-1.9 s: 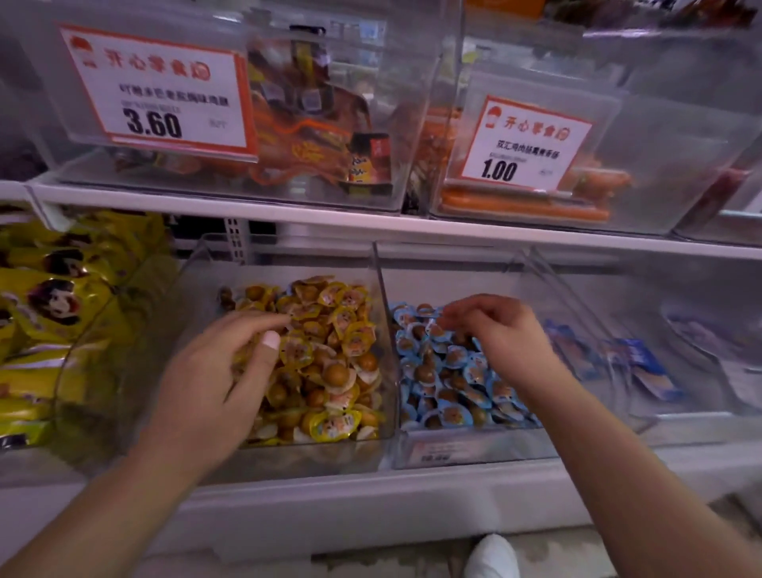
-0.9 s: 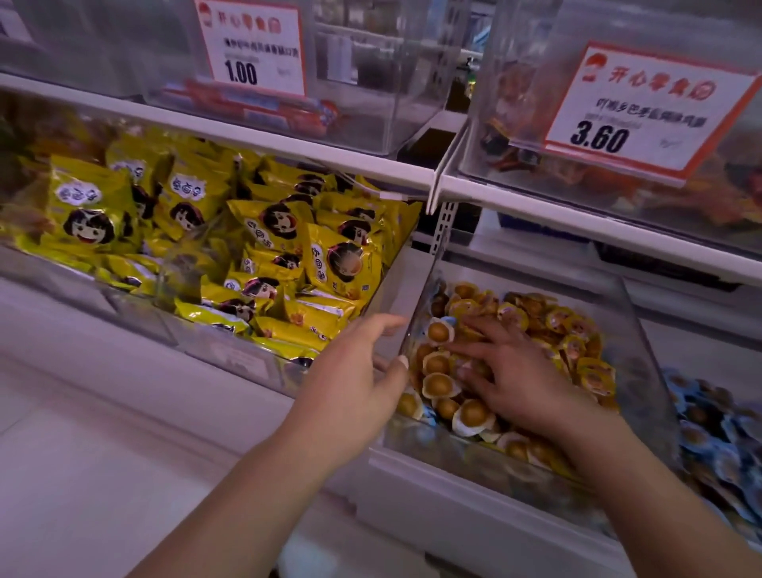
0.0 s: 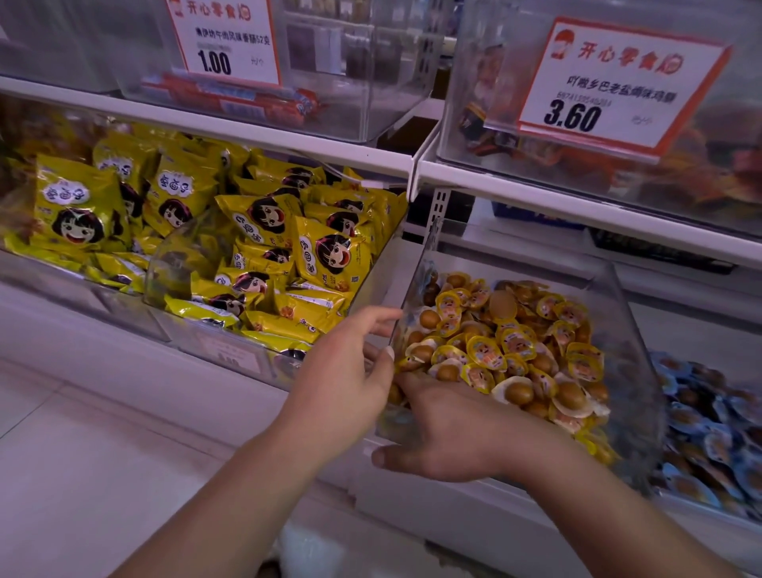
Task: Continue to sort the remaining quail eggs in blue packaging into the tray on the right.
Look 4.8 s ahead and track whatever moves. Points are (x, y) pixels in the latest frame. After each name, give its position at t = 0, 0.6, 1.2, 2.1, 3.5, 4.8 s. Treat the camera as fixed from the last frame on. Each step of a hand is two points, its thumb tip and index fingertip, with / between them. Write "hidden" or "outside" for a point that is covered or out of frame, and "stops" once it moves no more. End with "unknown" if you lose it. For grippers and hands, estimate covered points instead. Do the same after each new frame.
bunch of blue-wrapped quail eggs: hidden (444, 409) (514, 347) (548, 383) hidden hidden
left hand: (388, 349)/(404, 309) (391, 345)/(403, 306) (521, 396)/(509, 364) (506, 347)/(502, 321) (498, 419)/(491, 373) (487, 408)/(470, 346)
right hand: (369, 453)/(379, 383) (412, 424)/(408, 405) (527, 305)/(505, 333) (553, 325)/(526, 364) (436, 324)/(433, 297) (408, 324)/(422, 295)

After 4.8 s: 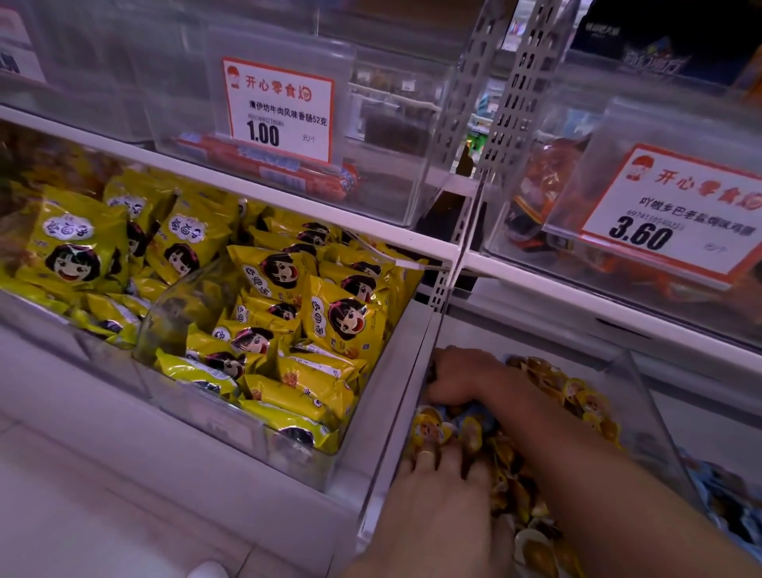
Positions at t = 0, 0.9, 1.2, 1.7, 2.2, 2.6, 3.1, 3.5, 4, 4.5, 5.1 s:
bunch of blue-wrapped quail eggs: hidden (540, 393) (570, 465) (582, 461) (597, 424) (692, 456) outside (728, 504) (722, 487) outside hidden
blue-wrapped quail egg: hidden hidden (502, 475) (507, 459) (479, 460) (498, 424) (537, 449) (670, 489) (685, 437) hidden hidden
blue-wrapped quail egg: hidden hidden hidden hidden (608, 542) (608, 542) (608, 542) (608, 542) (608, 542) (608, 542) (501, 447)
left hand: (510, 517)/(488, 435) (506, 435)/(502, 391) (536, 483)/(545, 447) (528, 471)/(535, 434) (493, 479)/(501, 452) (479, 403)/(508, 403) (556, 441)/(532, 424) (712, 478)/(718, 420) (707, 444)/(692, 414) (661, 469)/(656, 438) (625, 569)/(608, 524)
right hand: (414, 395)/(428, 362) (519, 394)/(518, 378) (557, 432)/(537, 426) (595, 412)/(554, 427) (578, 412)/(583, 389) (629, 427)/(642, 444) (695, 465)/(695, 473) (709, 451)/(642, 455) (718, 435)/(634, 414) outside outside/(746, 415)

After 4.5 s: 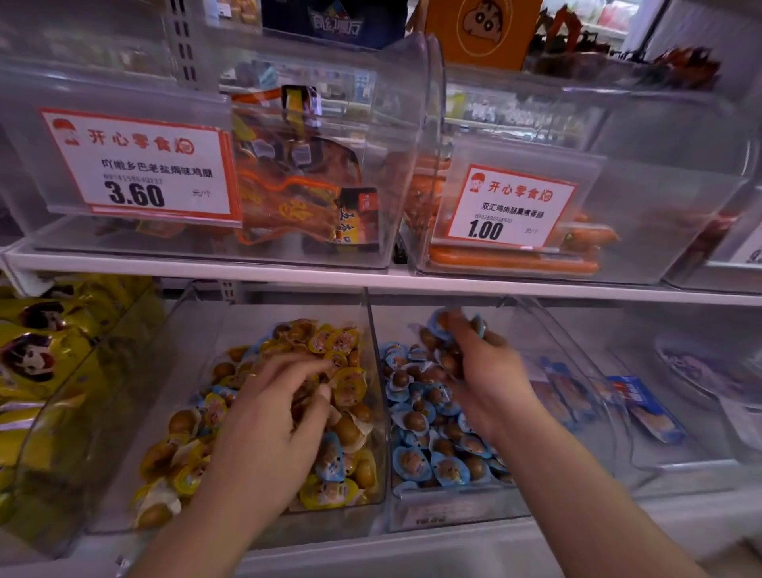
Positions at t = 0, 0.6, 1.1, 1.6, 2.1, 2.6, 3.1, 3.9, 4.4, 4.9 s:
blue-wrapped quail egg: (330, 458) (193, 427) (37, 393) (59, 406) (63, 404) (75, 404) (112, 397) (117, 397) (229, 384) hidden
bunch of blue-wrapped quail eggs: hidden hidden hidden hidden hidden hidden (210, 409) (211, 394) (298, 388) (348, 377)
left hand: (330, 384)/(338, 358) (338, 473)/(321, 444) (23, 373)/(41, 342) (37, 393)/(72, 375) (48, 388)/(80, 370) (70, 387)/(100, 372) (106, 382)/(133, 364) (110, 381)/(136, 365) (251, 375)/(251, 354) (360, 409)/(306, 320)
right hand: (444, 314)/(432, 327) (434, 316)/(417, 311) (230, 357)/(235, 332) (223, 381)/(249, 359) (219, 374)/(212, 367) (266, 388)/(233, 382) (193, 419)/(205, 400) (198, 410)/(185, 399) (301, 369)/(292, 352) (346, 338)/(335, 336)

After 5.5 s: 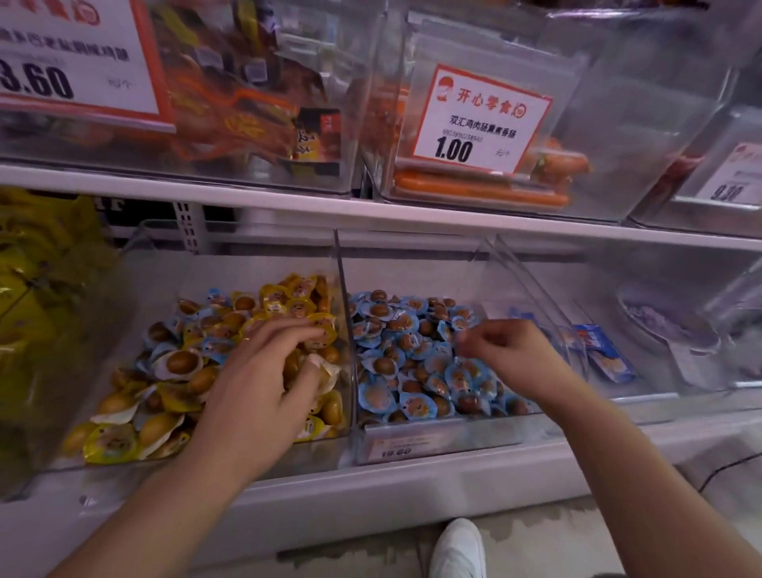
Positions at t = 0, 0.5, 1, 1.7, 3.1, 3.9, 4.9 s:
bunch of blue-wrapped quail eggs: hidden hidden hidden (187, 333) (413, 271) hidden hidden
left hand: (313, 356)/(327, 331) (47, 363)/(85, 330) (15, 365)/(53, 336) (180, 417)/(184, 361) (273, 309)/(286, 274) (3, 355)/(58, 307) (19, 354)/(67, 322)
right hand: (460, 339)/(456, 353) (258, 303)/(239, 294) (207, 347)/(171, 335) (188, 337)/(181, 327) (401, 255)/(396, 263) (161, 344)/(156, 314) (164, 343)/(171, 323)

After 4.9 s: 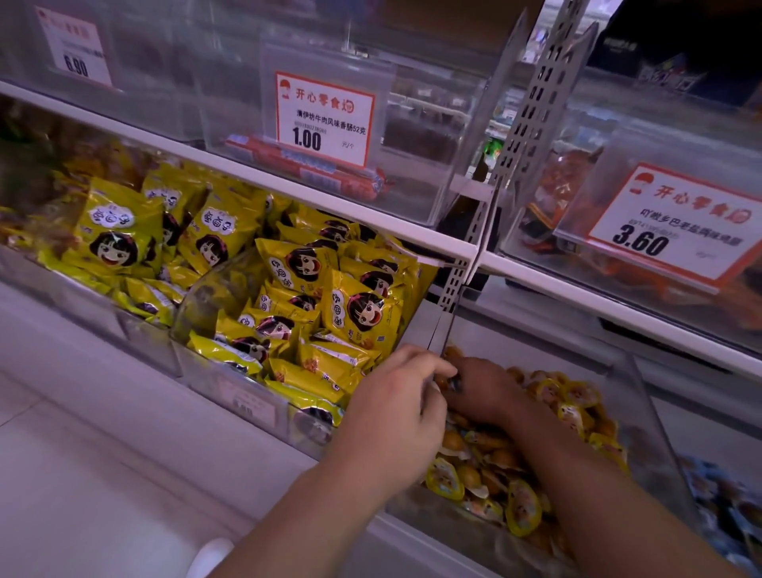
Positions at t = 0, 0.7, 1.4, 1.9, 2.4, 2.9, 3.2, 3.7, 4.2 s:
bunch of blue-wrapped quail eggs: (454, 381) (550, 419) (541, 428) (550, 424) (565, 426) (563, 434) (563, 438) (557, 407) (684, 429)
left hand: (436, 383)/(460, 369) (613, 461)/(547, 360) (503, 403)/(526, 385) (492, 378)/(495, 378) (506, 387)/(511, 386) (557, 478)/(522, 454) (541, 445)/(510, 434) (546, 357)/(564, 374) (699, 478)/(674, 394)
right hand: (434, 387)/(438, 370) (567, 392)/(522, 390) (571, 406)/(536, 400) (550, 413)/(536, 397) (559, 425)/(558, 378) (537, 469)/(523, 404) (560, 442)/(537, 397) (575, 419)/(532, 399) (652, 410)/(638, 393)

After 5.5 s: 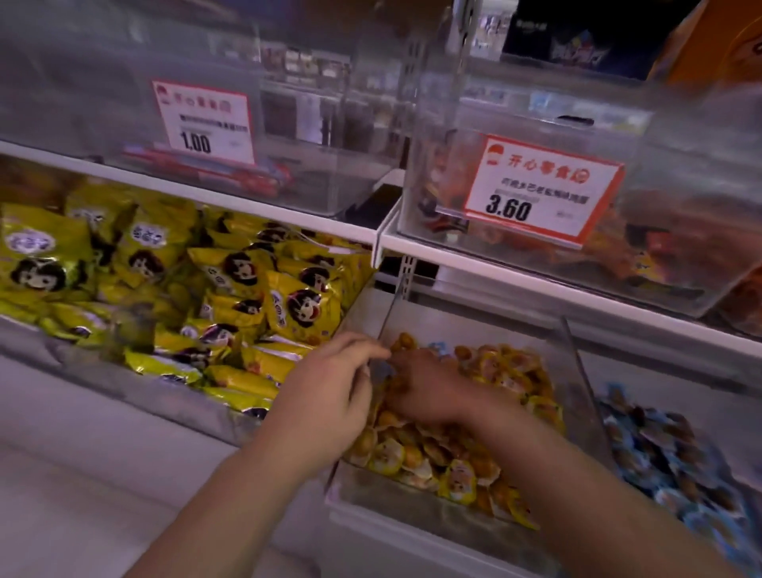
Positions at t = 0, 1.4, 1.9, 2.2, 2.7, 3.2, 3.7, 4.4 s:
bunch of blue-wrapped quail eggs: hidden (448, 376) (454, 397) (425, 388) (333, 372) (332, 372) (352, 373) (423, 366)
left hand: (365, 372)/(392, 357) (452, 378)/(459, 357) (467, 349)/(465, 356) (428, 348)/(442, 365) (339, 333)/(368, 331) (334, 333)/(360, 333) (354, 333)/(377, 335) (420, 326)/(437, 326)
right hand: (381, 390)/(377, 369) (492, 395)/(480, 364) (454, 393)/(450, 344) (449, 348)/(439, 335) (400, 372)/(423, 362) (387, 371)/(395, 362) (398, 386)/(422, 376) (479, 323)/(454, 336)

